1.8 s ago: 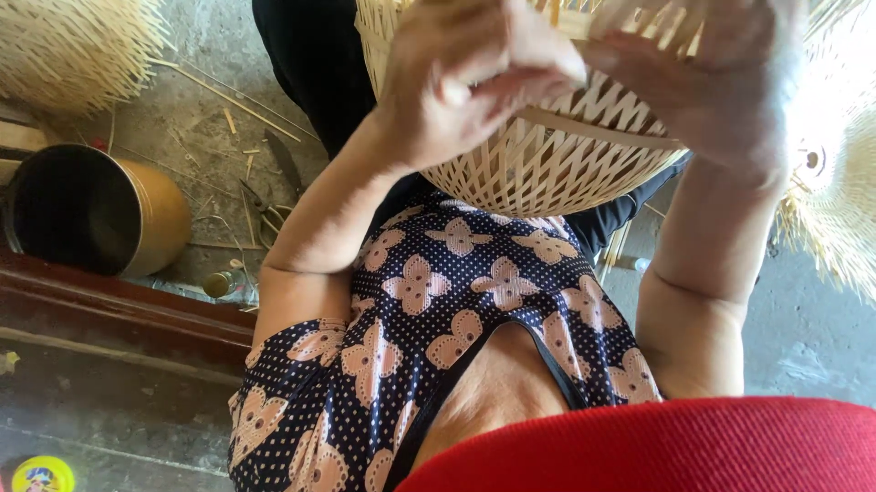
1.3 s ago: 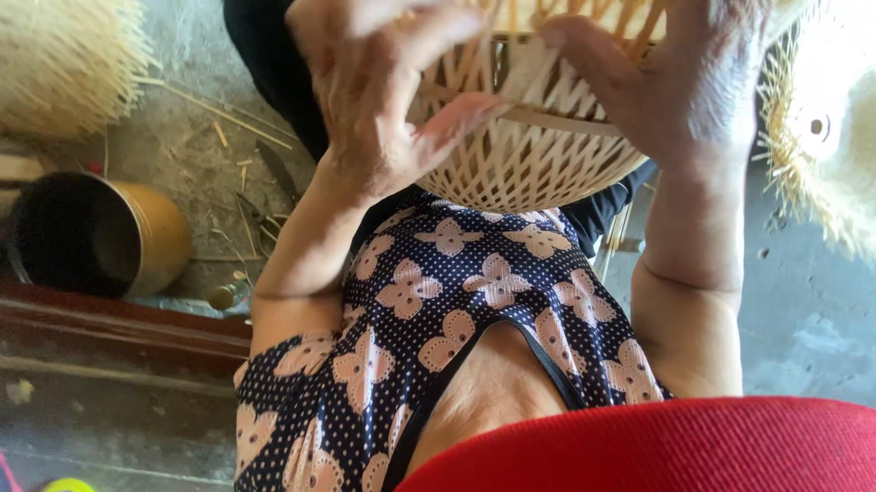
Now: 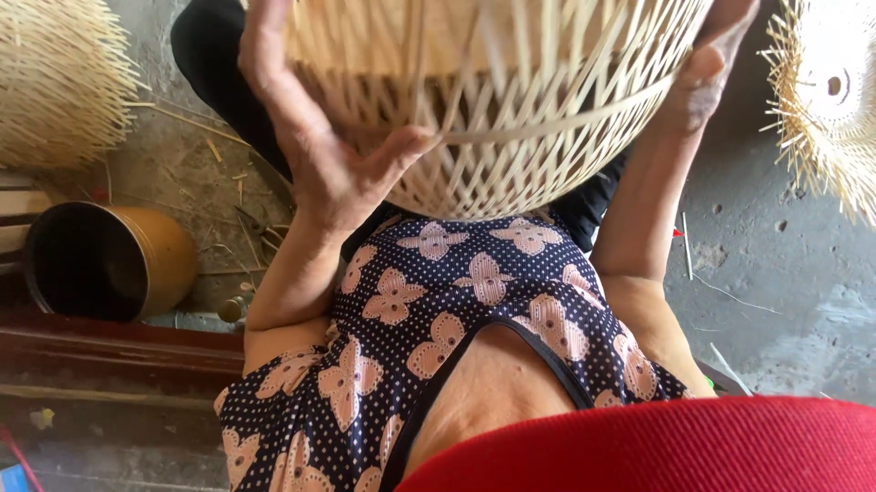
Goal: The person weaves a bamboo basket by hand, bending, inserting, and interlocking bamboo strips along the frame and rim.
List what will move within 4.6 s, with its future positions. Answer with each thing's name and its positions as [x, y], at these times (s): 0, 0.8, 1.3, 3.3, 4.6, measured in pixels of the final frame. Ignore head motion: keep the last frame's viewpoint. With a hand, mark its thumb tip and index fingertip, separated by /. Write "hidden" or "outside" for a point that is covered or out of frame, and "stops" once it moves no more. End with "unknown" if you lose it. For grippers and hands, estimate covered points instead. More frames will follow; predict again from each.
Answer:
woven bamboo basket with a wooden form inside: [486, 85] [514, 80] [522, 85] [484, 90] [479, 88]
left hand: [428, 141]/[278, 13] [441, 120]/[320, 3] [425, 140]/[281, 10] [501, 65]/outside [496, 63]/outside
right hand: [680, 61]/outside [701, 90]/outside [720, 105]/outside [549, 70]/outside [561, 59]/[571, 39]

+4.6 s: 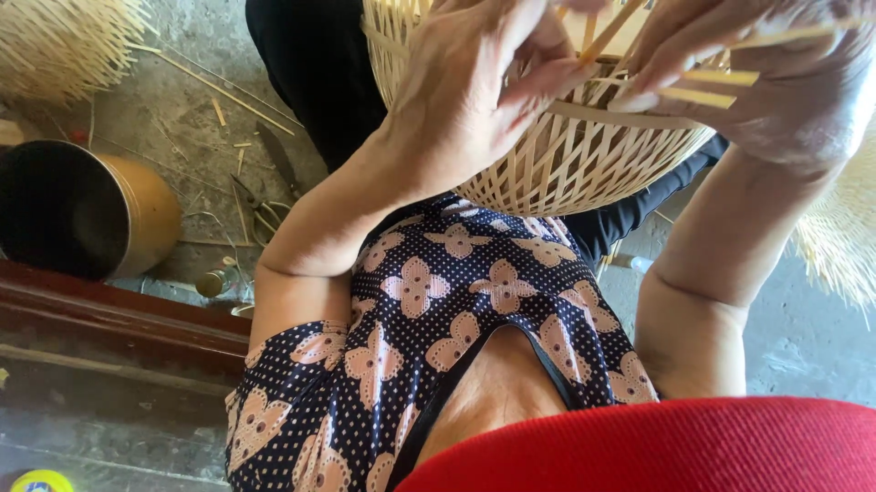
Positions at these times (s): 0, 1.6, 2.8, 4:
woven bamboo basket with a wooden form inside: [554, 85] [556, 83] [573, 80] [574, 84]
left hand: [579, 64]/outside [562, 78]/[592, 69] unknown
right hand: [633, 73]/[646, 55] [604, 76]/[607, 41] [638, 59]/outside [794, 91]/[867, 63]

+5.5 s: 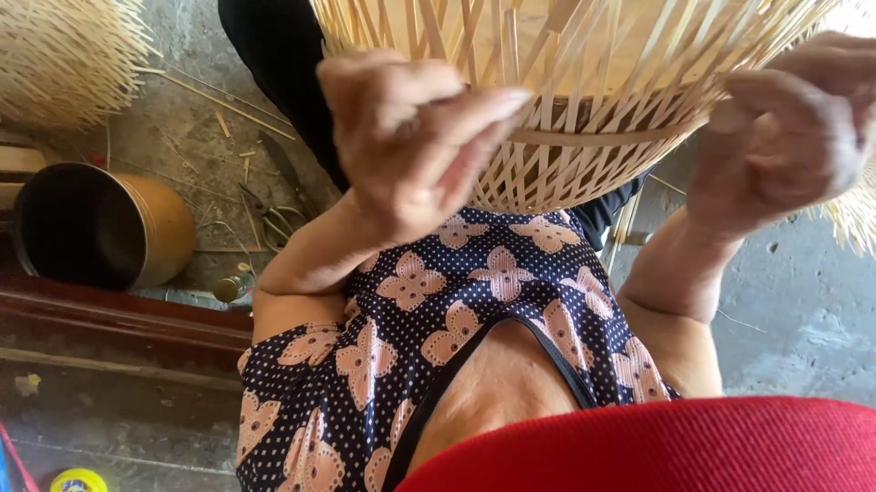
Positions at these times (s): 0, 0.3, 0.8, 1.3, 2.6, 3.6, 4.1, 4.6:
woven bamboo basket with a wooden form inside: [554, 82] [550, 77] [545, 79] [541, 82] [539, 84] [538, 81] [524, 83] [524, 80]
left hand: [509, 103]/[502, 73] [530, 77]/outside [517, 89]/outside unknown
right hand: [707, 89]/[727, 67] [590, 88]/outside [574, 101]/[605, 64] [589, 105]/[613, 89] [625, 91]/[708, 40] [767, 46]/[822, 14] unknown

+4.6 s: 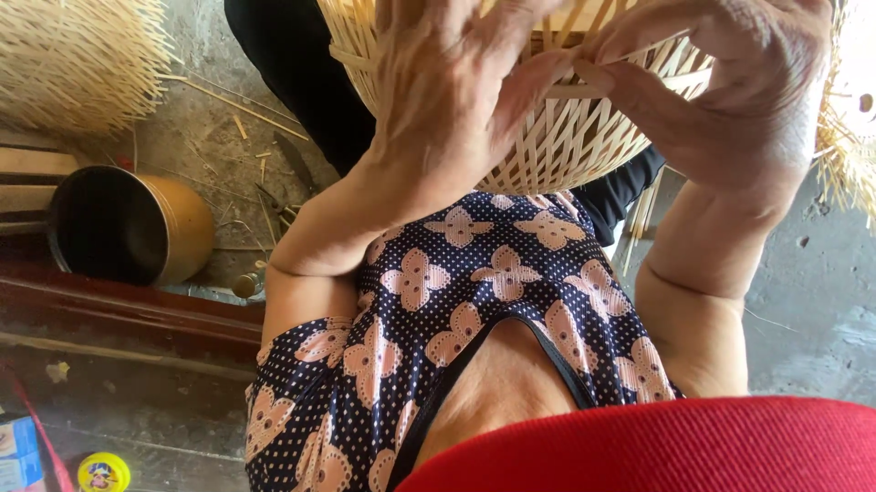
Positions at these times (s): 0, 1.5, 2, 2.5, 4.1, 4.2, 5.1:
woven bamboo basket with a wooden form inside: [534, 71] [530, 62] [521, 65] [525, 54] stops
left hand: [565, 46]/outside [573, 58]/[593, 19] [569, 56]/[583, 33] [595, 84]/[601, 68] [605, 70]/[602, 45] [595, 57]/outside [578, 57]/[562, 33]
right hand: [601, 84]/[622, 67] [609, 50]/[626, 37] [637, 74]/[658, 55] [667, 27]/outside unknown

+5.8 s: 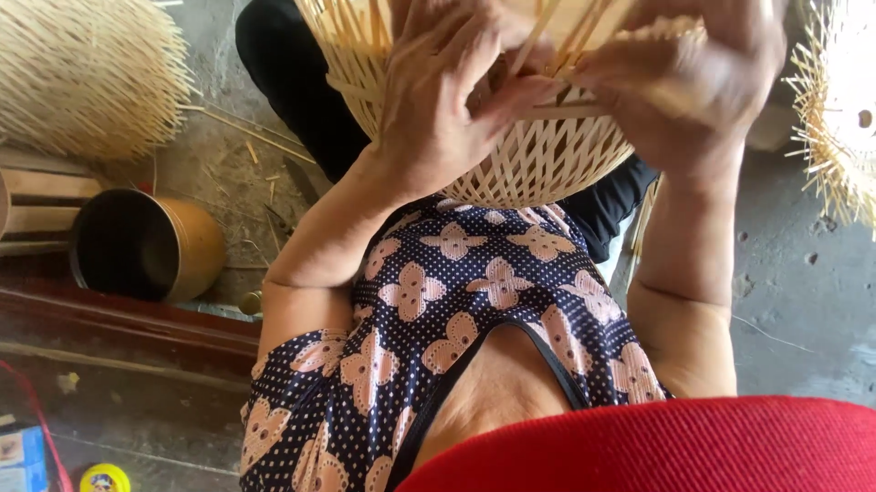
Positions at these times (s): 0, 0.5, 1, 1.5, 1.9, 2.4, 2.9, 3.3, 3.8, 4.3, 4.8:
woven bamboo basket with a wooden form inside: [506, 79] [516, 83] [516, 83] [526, 84] [519, 86] [520, 84] [522, 84] [522, 82] [517, 84] stops
left hand: [547, 77]/[527, 49] [544, 82]/[543, 46] [503, 163]/[483, 126] [505, 218]/[471, 132] [489, 62]/[468, 1] [510, 73]/[485, 43] [519, 84]/[500, 87] [519, 58]/outside [523, 67]/[509, 46] [521, 72]/[507, 71] [534, 94]/[527, 96]
right hand: [576, 79]/[593, 48] [552, 64]/[567, 34] [606, 49]/outside [619, 48]/[617, 11] [609, 57]/[599, 37] [616, 56]/[609, 28] [611, 49]/[601, 32] [613, 55]/[604, 34] [567, 63]/[574, 15] [608, 54]/[604, 14] [560, 48]/outside

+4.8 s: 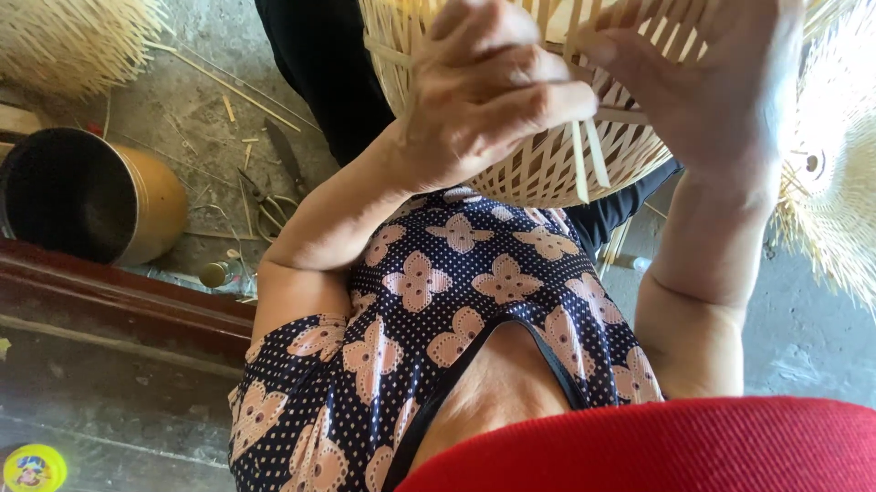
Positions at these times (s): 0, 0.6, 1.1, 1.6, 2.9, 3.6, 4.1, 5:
woven bamboo basket with a wooden form inside: [561, 79] [559, 82] [559, 82] [559, 80] [558, 78] [558, 79] [590, 73] [577, 93]
left hand: [580, 93]/[578, 94] [562, 59]/[560, 45] [533, 59]/[535, 24] [546, 67]/[541, 14] [551, 86]/[541, 77] [576, 58]/[572, 16] [373, 9]/outside [416, 24]/outside
right hand: [610, 52]/[643, 0] [607, 41]/[636, 17] [618, 50]/[654, 17] [603, 35]/[649, 8] [604, 55]/[655, 1] [609, 58]/outside outside [749, 45]/[807, 22]

